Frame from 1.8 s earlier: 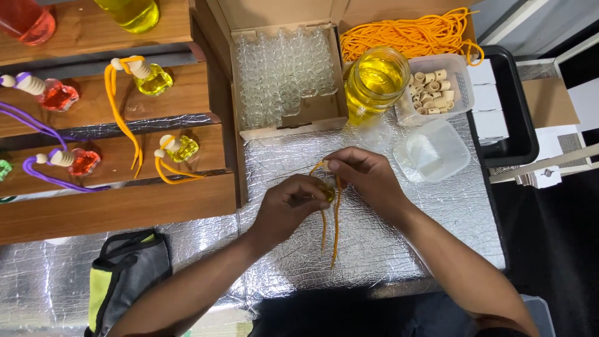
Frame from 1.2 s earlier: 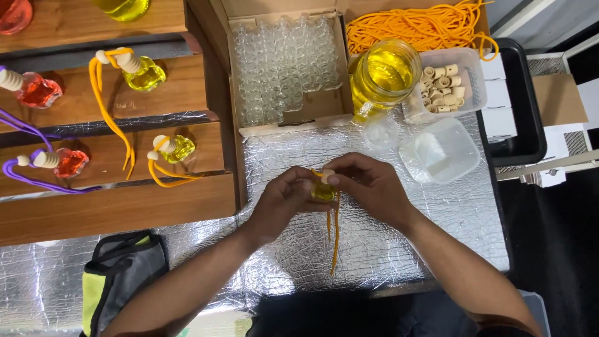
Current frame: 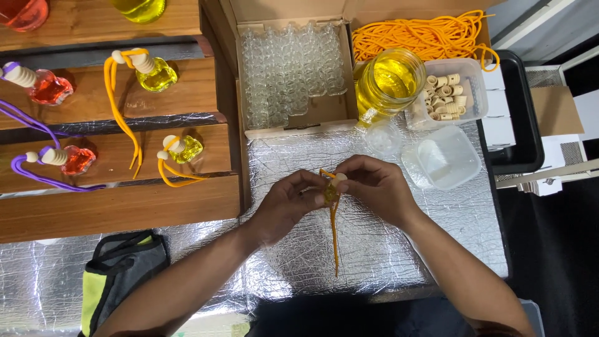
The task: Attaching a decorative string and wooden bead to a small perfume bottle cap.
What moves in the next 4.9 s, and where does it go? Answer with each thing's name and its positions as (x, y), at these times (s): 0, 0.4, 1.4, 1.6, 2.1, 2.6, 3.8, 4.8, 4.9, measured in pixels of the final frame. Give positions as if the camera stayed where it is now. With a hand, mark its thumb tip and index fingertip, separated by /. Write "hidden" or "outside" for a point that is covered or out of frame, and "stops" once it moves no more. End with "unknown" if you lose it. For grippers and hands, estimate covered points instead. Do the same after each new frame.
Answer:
left hand: (324, 198)/(326, 181) (326, 198)/(329, 185) (320, 190)/(322, 181) (328, 198)/(331, 182) (324, 200)/(330, 179) (322, 192)/(323, 189) (333, 209)/(333, 189) (336, 216)/(339, 201) (335, 209)/(341, 196)
right hand: (335, 188)/(335, 176) (333, 187)/(332, 176) (334, 186)/(332, 173) (334, 185)/(331, 174) (338, 179)/(331, 170) (338, 177)/(331, 170) (332, 187)/(324, 182) stops

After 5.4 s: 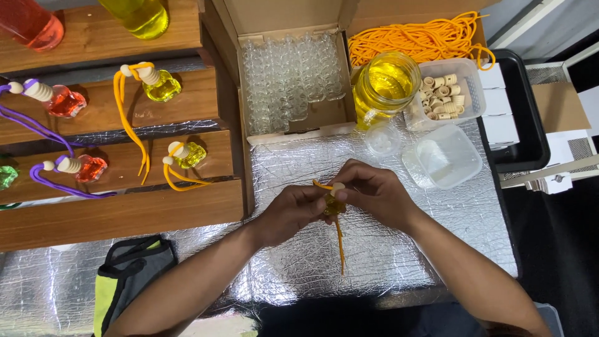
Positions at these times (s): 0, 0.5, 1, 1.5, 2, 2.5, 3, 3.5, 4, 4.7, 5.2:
small yellow perfume bottle with wooden cap: (334, 201) (333, 199) (333, 198) (333, 197) (344, 174) (340, 174) (336, 172) (333, 168) stops
orange string: (339, 231) (340, 227) (342, 225) (341, 225) (338, 201) (333, 209) (320, 193) (319, 193) (320, 191) (326, 188) (320, 186)
left hand: (325, 202)/(341, 195) (334, 213)/(335, 197) (334, 216)/(332, 196) (335, 217)/(333, 194) (324, 202)/(334, 194) (316, 211)/(336, 204) (299, 194)/(311, 192) (305, 191)/(313, 191) (298, 184)/(311, 179) (312, 186)/(315, 181) (319, 193)/(322, 185)
right hand: (335, 196)/(329, 189) (334, 199)/(329, 189) (334, 198)/(328, 188) (334, 199)/(329, 188) (349, 176)/(348, 159) (346, 173)/(341, 160) (338, 173)/(335, 158) (336, 169)/(333, 147) (329, 225)/(317, 219) (336, 206)/(336, 202) (333, 196)/(333, 194)

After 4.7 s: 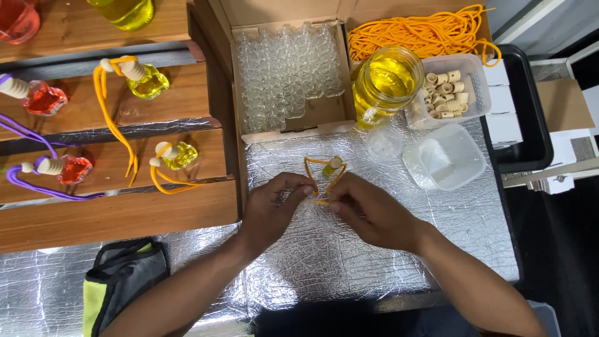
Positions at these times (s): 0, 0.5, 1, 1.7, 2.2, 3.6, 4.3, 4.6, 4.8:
orange string: (324, 190) (318, 188) (312, 182) (310, 173) (316, 176) (311, 178) stops
left hand: (310, 188)/(312, 183) (316, 196)/(320, 188) (319, 198)/(324, 190) (316, 197)/(323, 190) (316, 196)/(313, 177) (316, 194)/(322, 189) (315, 197)/(321, 193) stops
right hand: (334, 209)/(334, 205) (331, 199)/(331, 196) (324, 201)/(328, 197) (324, 200)/(323, 195) (329, 193)/(324, 182) (326, 192)/(319, 182) (324, 196)/(322, 190) (333, 192)/(324, 187) (335, 192)/(321, 186)

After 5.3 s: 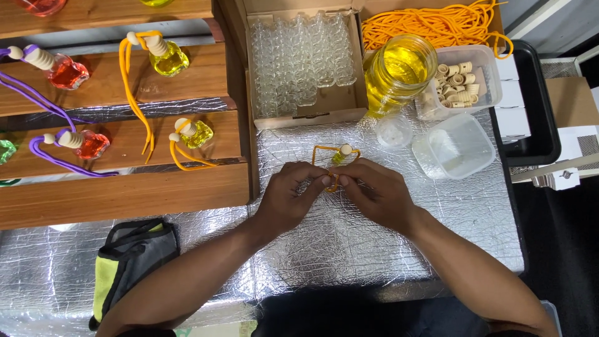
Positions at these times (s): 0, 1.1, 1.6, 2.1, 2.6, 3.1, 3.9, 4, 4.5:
orange string: (322, 163) (341, 173) (342, 169) (342, 165) (342, 165) (341, 164) stops
right hand: (342, 175)/(330, 171) (358, 171)/(354, 166) (483, 70)/(485, 68) (458, 81)/(454, 87) (454, 81)/(439, 85) (442, 88)/(434, 84) (444, 87)/(433, 90) (444, 89)/(437, 93) (432, 94)/(426, 98)

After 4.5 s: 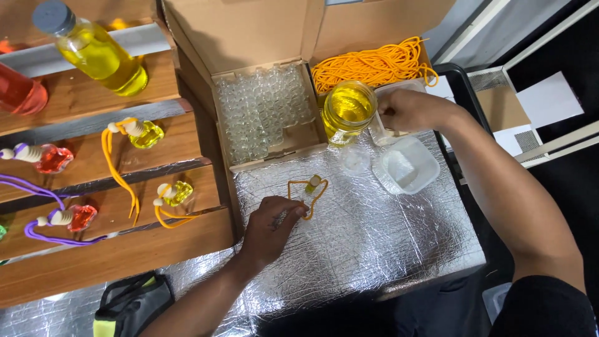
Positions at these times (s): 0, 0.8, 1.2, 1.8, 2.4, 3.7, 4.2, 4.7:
small yellow perfume bottle with wooden cap: (313, 184) (313, 184) (313, 184) (313, 184) (313, 184) (308, 186) (311, 187) (304, 198)
orange string: (309, 198) (308, 198) (308, 197) (308, 198) (303, 196) (333, 244) (327, 239) (344, 230)
small wooden bead: hidden hidden (313, 210) (310, 214) (310, 214) (312, 196) (313, 201) (316, 202)
left hand: (298, 208)/(305, 205) (302, 213)/(307, 211) (309, 217)/(312, 217) (309, 217)/(313, 218) (313, 220)/(314, 214) (310, 201)/(315, 191) (305, 200)/(307, 192) (307, 204)/(308, 189)
right hand: (381, 121)/(378, 123) (352, 195)/(341, 183) (319, 212)/(312, 203) (318, 220)/(310, 211) (315, 216)/(310, 212) (368, 290)/(362, 291) (311, 211)/(319, 202) (321, 202)/(316, 206)

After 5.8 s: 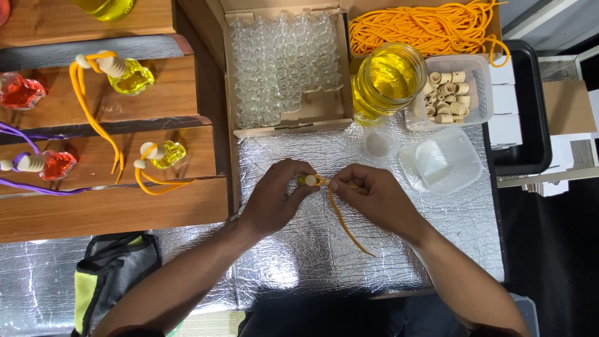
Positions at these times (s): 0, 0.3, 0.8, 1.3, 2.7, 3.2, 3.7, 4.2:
small yellow perfume bottle with wooden cap: (307, 180) (306, 180) (306, 181) (307, 181) (323, 182) (324, 178) (320, 177) (325, 173)
orange string: (340, 216) (335, 216) (351, 213) (370, 233) (303, 217) (275, 223) (283, 218) (285, 204)
small wooden bead: (323, 183) (322, 183) (323, 187) (322, 187) (307, 178) (312, 173) (310, 176) (315, 173)
left hand: (315, 186)/(314, 173) (313, 188)/(314, 174) (313, 189)/(314, 175) (313, 188)/(314, 174) (299, 173)/(307, 166) (305, 174)/(312, 173) stops
right hand: (333, 188)/(330, 188) (326, 187)/(320, 182) (330, 196)/(331, 198) (323, 188)/(318, 194) (323, 194)/(322, 173) (321, 191)/(323, 172) (319, 186)/(322, 169) (322, 183)/(326, 165)

